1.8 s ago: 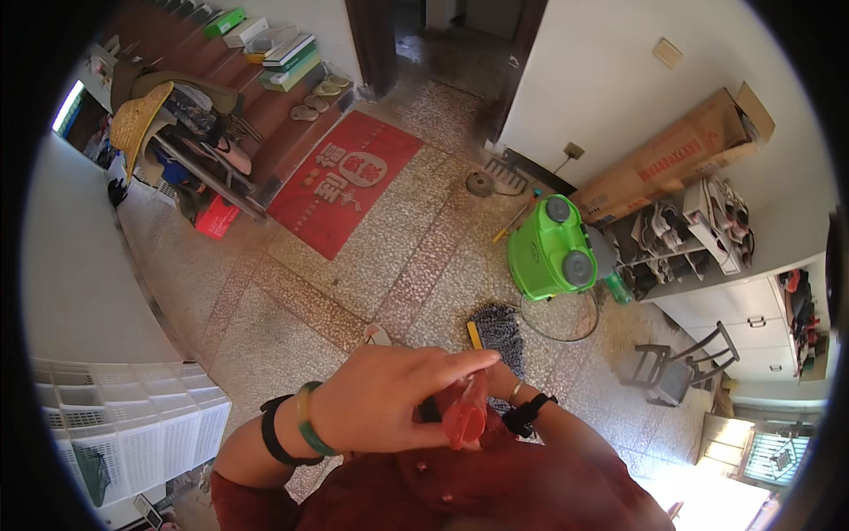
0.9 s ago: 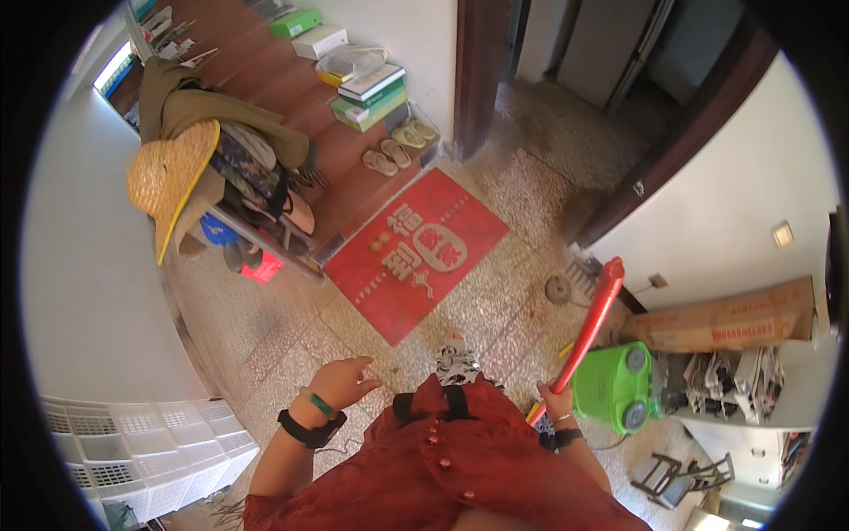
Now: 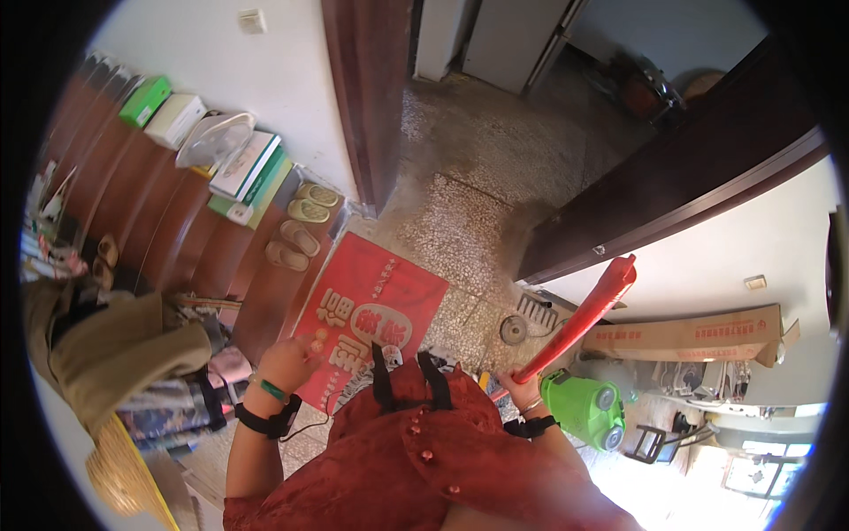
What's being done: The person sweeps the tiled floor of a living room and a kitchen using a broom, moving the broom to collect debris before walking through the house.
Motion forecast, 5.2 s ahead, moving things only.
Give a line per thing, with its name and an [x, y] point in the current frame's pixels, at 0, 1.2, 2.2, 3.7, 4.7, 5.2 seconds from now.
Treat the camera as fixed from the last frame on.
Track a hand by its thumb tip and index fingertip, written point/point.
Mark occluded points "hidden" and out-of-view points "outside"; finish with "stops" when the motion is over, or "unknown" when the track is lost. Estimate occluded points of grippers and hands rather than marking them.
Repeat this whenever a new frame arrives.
red-handled mop with yellow head and gray strands: [547, 356] [579, 172] [540, 64] outside [386, 8] [359, 5]
left hand: [325, 361]/[315, 341] [450, 129]/[442, 128] [402, 105]/[398, 109] [388, 76]/[387, 83] [344, 78]/[345, 82] outside
right hand: [500, 373]/[507, 382] [539, 170]/[541, 181] [525, 70]/[530, 77] outside [384, 2]/[388, 3] [354, 10]/[358, 10]

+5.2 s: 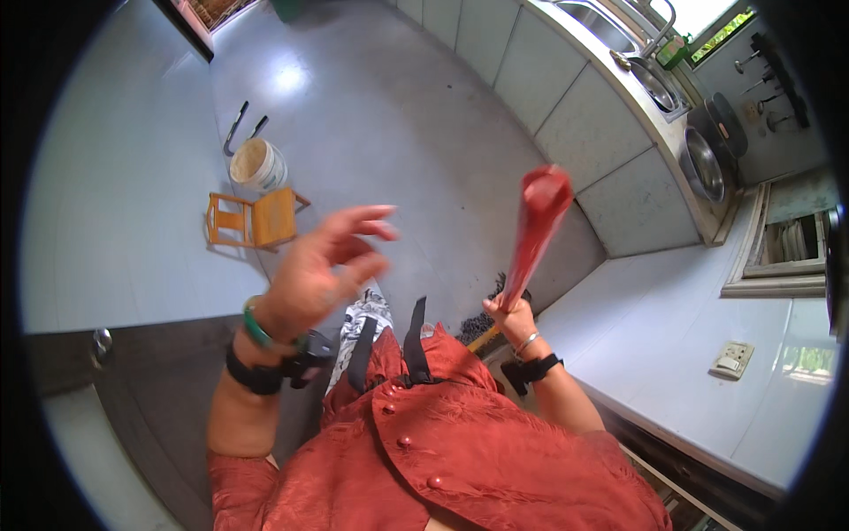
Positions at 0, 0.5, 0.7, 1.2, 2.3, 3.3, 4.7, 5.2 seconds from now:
red-handled mop with yellow head and gray strands: [516, 281] [464, 241] [457, 223] [427, 124] [372, 4] [451, 60] [366, 102] [414, 130]
left hand: [386, 271]/[388, 217] [408, 162]/[420, 153] [391, 139]/[401, 137] [392, 21]/[387, 28] outside outside [284, 8]/[292, 9] [299, 51]/[304, 54]
right hand: [489, 303]/[498, 310] [483, 299]/[480, 299] [478, 279]/[467, 276] [441, 175]/[441, 178] [348, 26]/[347, 29] [439, 78]/[437, 79] [342, 78]/[343, 81] [373, 109]/[369, 109]

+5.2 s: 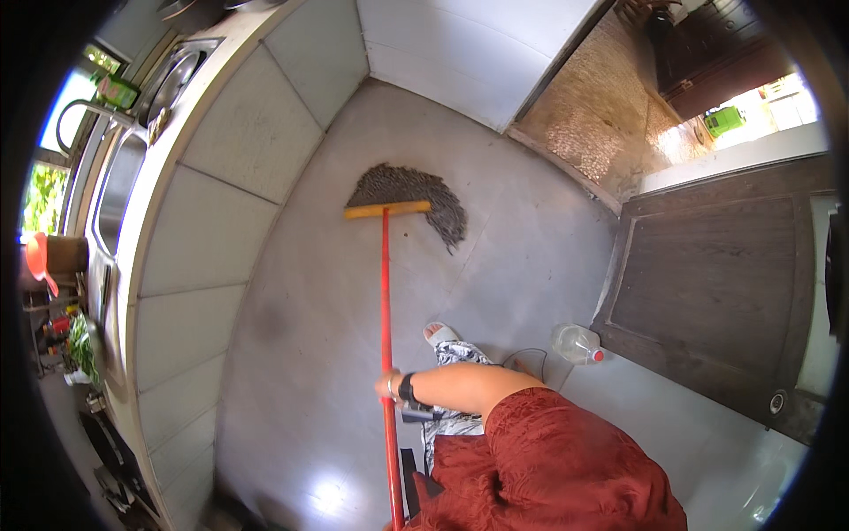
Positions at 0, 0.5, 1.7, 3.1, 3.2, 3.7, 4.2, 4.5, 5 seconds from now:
red-handled mop with yellow head and gray strands: [386, 332] [423, 218] [553, 297] [423, 386] [447, 364] [549, 332] [483, 381] [404, 394] [317, 468]
left hand: [406, 521]/[401, 513] [442, 409]/[433, 407] [465, 430]/[447, 423] outside outside [470, 464]/[454, 452] [341, 511]/[324, 520] outside outside
right hand: [382, 394]/[385, 399] [413, 256]/[412, 260] [508, 303]/[502, 303] [385, 429]/[388, 427] [413, 391]/[412, 390] [508, 329]/[507, 333] [424, 363]/[420, 366] [349, 383]/[349, 386] [295, 470]/[297, 472]

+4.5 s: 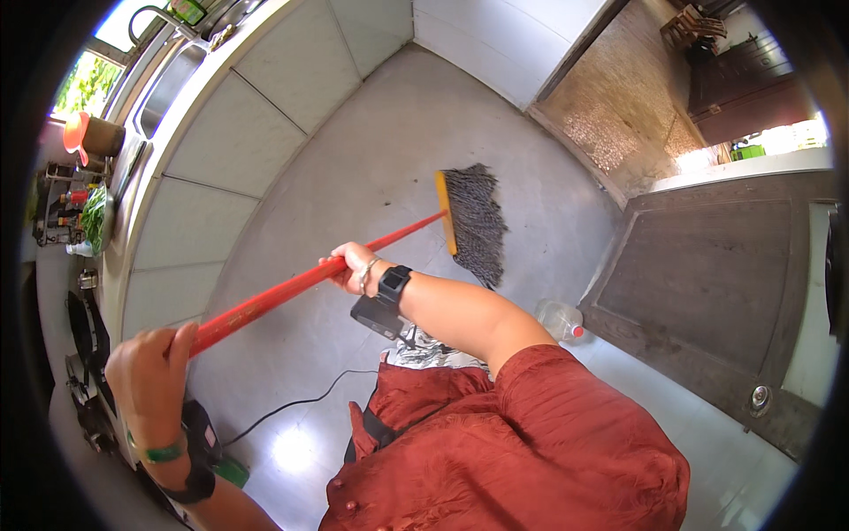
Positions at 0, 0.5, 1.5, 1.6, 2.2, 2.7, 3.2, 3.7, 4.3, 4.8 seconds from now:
red-handled mop with yellow head and gray strands: [371, 247] [270, 304] [407, 241] [409, 245] [306, 342] [223, 372] [175, 399] [182, 421] [170, 451] [179, 428]
left hand: [184, 341]/[170, 356] [197, 479]/[189, 480] [365, 384]/[352, 392] [363, 386]/[349, 393] [205, 401]/[209, 396] [155, 426]/[162, 433] [147, 465]/[149, 469] [174, 521]/[181, 526] outside [161, 493]/[166, 495]
right hand: [330, 256]/[329, 258] [251, 330]/[252, 333] [415, 247]/[416, 251] [418, 250]/[419, 254] [365, 287]/[365, 288] [267, 317]/[268, 316] [205, 364]/[205, 363] [221, 434]/[222, 437] [205, 449]/[208, 455] [217, 389]/[219, 396]

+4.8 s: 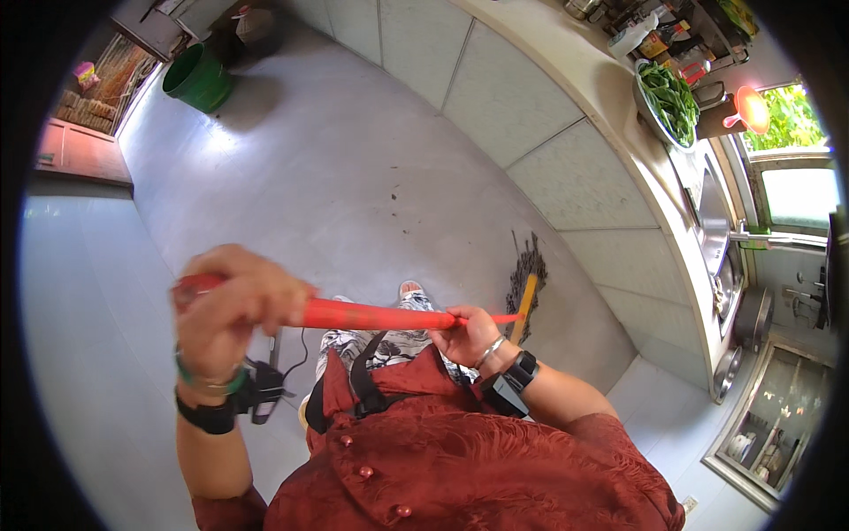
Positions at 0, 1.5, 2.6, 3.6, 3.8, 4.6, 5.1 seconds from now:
red-handled mop with yellow head and gray strands: [443, 320] [163, 112] [76, 163] [123, 209] [114, 192] [105, 133] [110, 125]
left hand: [244, 281]/[250, 308] [91, 127]/[85, 132] [52, 168]/[55, 173] [91, 292]/[95, 291] [88, 257]/[92, 258] [82, 162]/[84, 167] [85, 157]/[87, 160]
right hand: [451, 308]/[443, 314] [221, 111]/[224, 109] [104, 160]/[106, 157] [125, 248]/[127, 248] [120, 218]/[121, 218] [111, 151]/[111, 152] [113, 141]/[115, 141]

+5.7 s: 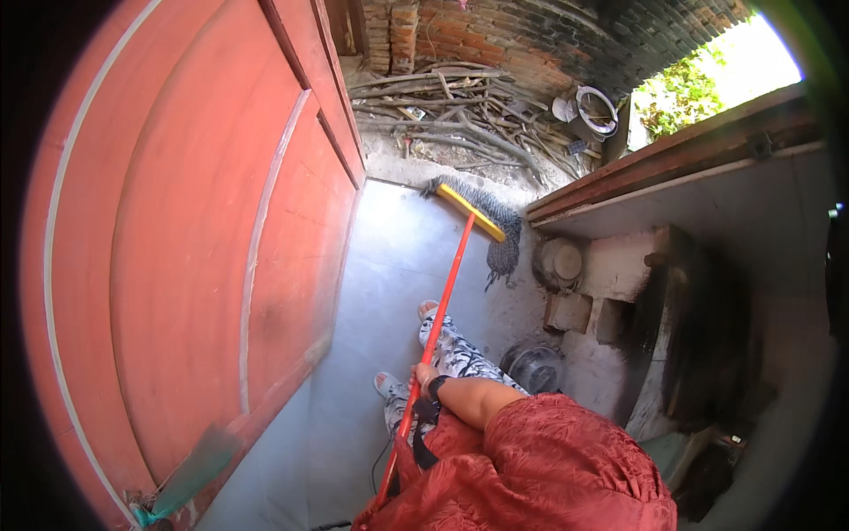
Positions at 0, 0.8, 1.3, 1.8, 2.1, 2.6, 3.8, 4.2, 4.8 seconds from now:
red-handled mop with yellow head and gray strands: [432, 339] [436, 258] [344, 247] [433, 265] [461, 257] [443, 243] [458, 264] [469, 265] [414, 367]
left hand: [384, 500]/[376, 492] [338, 477]/[332, 462] outside [306, 511]/[300, 482] [376, 457]/[368, 440] [338, 471]/[330, 458] [380, 465]/[361, 449] [379, 464]/[368, 451] outside
right hand: [411, 366]/[412, 369] [397, 288]/[401, 294] [289, 271]/[307, 285] [382, 281]/[393, 288] [427, 270]/[437, 275] [403, 264]/[411, 273] [420, 289]/[430, 292] [432, 287]/[441, 294] [356, 355]/[372, 363]

